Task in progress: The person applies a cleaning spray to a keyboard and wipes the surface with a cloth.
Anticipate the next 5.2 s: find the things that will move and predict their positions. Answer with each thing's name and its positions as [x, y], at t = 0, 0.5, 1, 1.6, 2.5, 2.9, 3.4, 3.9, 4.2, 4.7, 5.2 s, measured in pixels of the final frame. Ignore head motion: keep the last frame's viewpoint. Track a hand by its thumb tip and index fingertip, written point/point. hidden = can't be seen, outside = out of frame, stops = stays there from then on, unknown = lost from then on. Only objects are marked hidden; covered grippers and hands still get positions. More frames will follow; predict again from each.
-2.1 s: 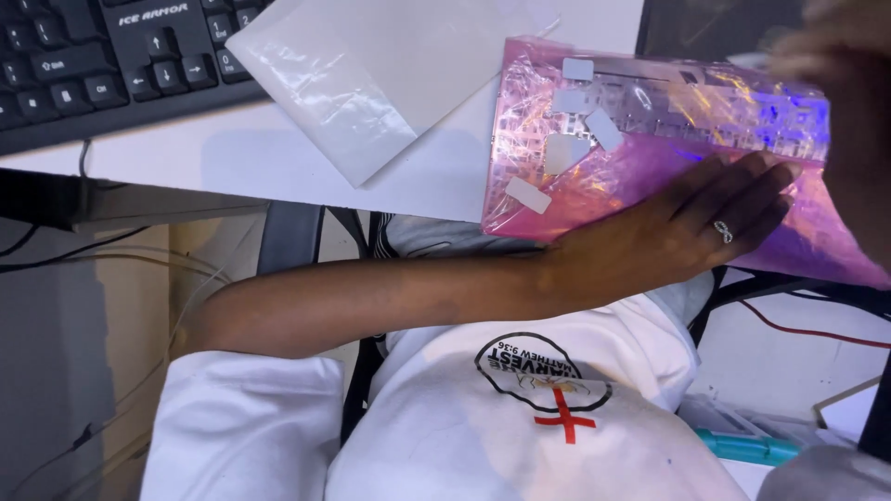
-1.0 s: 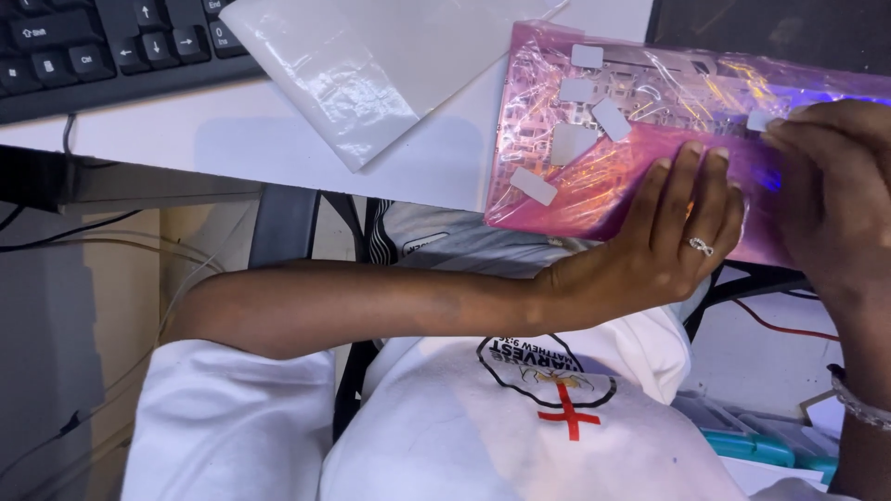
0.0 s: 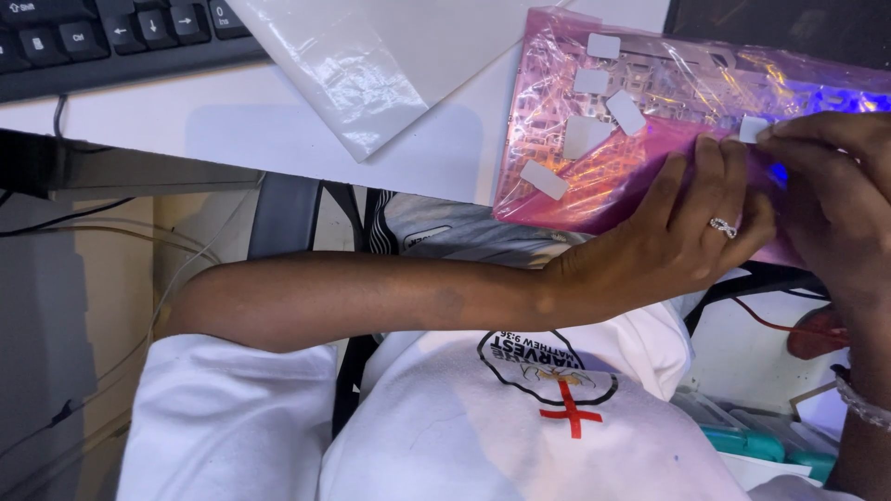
pink plastic-wrapped keyboard: [710, 139] [722, 144] [722, 144] [722, 144] [722, 144] [722, 144] [722, 144] [722, 144] [730, 143] [734, 150] [734, 152]
small white sticker: hidden hidden hidden [783, 135] [823, 116] [784, 115] [764, 116] [764, 116] [765, 118] [755, 120] [746, 119]
left hand: [732, 215]/[750, 184] [725, 178]/[766, 228] [740, 184]/[773, 206] [738, 184]/[753, 208] [721, 166]/[741, 196] [733, 192]/[746, 205] [739, 199]/[741, 208] [740, 200]/[745, 207] [743, 199]/[758, 207] [773, 302]/[784, 325] outside/[725, 494]
right hand: [767, 150]/[766, 140] [754, 164]/[765, 141] [736, 183]/[760, 144] [853, 115]/[824, 126] [859, 110]/[843, 123] [791, 129]/[801, 124] [759, 145]/[776, 117] [761, 153]/[775, 126] [758, 153]/[767, 129] [792, 124]/[771, 139] [778, 133]/[757, 120]

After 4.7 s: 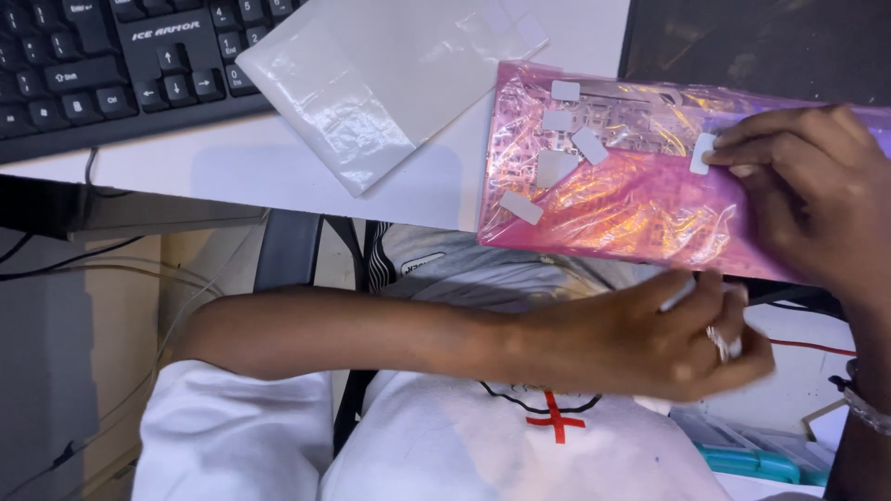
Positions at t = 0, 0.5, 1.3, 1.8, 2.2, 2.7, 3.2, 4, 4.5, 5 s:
glossy white label sheet pack: [387, 67] [387, 67] [387, 67] [387, 67] [385, 70] [383, 74] [380, 71] [380, 73] [365, 55] [351, 37]
left hand: [725, 306]/[736, 327] outside/[693, 488] outside/[733, 492] unknown
right hand: [736, 148]/[719, 162] [726, 156]/[708, 146] [718, 161]/[702, 153] stops

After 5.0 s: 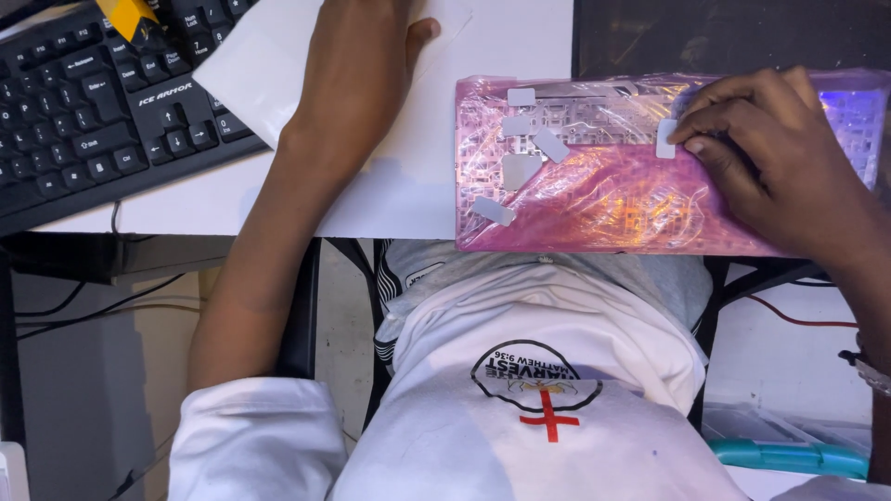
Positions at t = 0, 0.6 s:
left hand: [427, 32]/outside [441, 105]/[401, 21]

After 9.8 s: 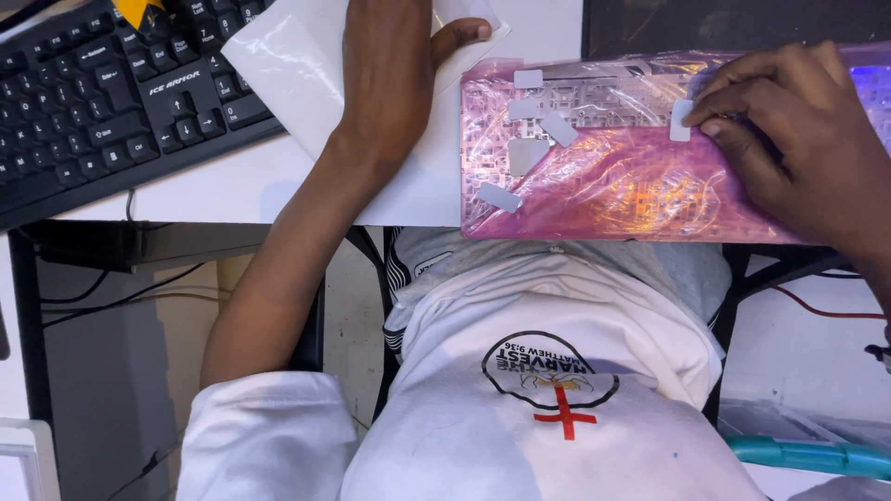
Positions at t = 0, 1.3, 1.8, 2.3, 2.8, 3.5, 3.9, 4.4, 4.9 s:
small white sticker: hidden hidden hidden hidden [727, 100] [877, 85] outside [807, 151] [806, 155]
small white sticker: hidden hidden hidden hidden hidden [812, 134] [752, 266] [739, 242] [741, 242]
right hand: [707, 122]/[693, 120] [705, 125]/[693, 121] [706, 126]/[694, 122] [740, 105]/[702, 108] outside/[848, 29] [808, 83]/[847, 66] outside [815, 153]/[816, 140] [819, 151]/[827, 145]

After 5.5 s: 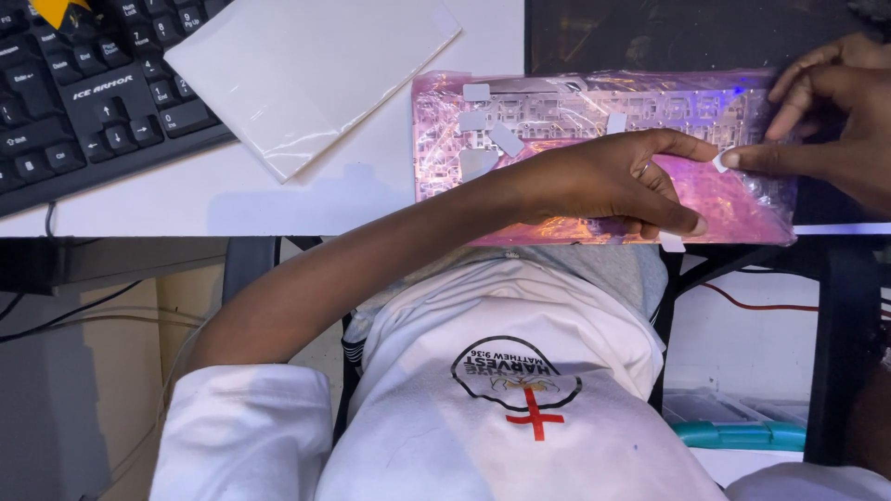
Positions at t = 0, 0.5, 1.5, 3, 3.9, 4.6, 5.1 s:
small white sticker: [671, 242] [675, 244] [753, 143] [736, 153] [733, 153] [737, 147] [737, 147]
left hand: [699, 232]/[715, 163] [696, 229]/[718, 165] [721, 148]/[733, 91] [706, 156]/[705, 132] [702, 165]/[707, 137] [473, 246]/[529, 193] [439, 256]/[440, 174]
right hand: [728, 166]/[775, 140] [711, 160]/[777, 126] [762, 152]/[765, 123] [734, 152]/[743, 132] [731, 155]/[770, 95] unknown

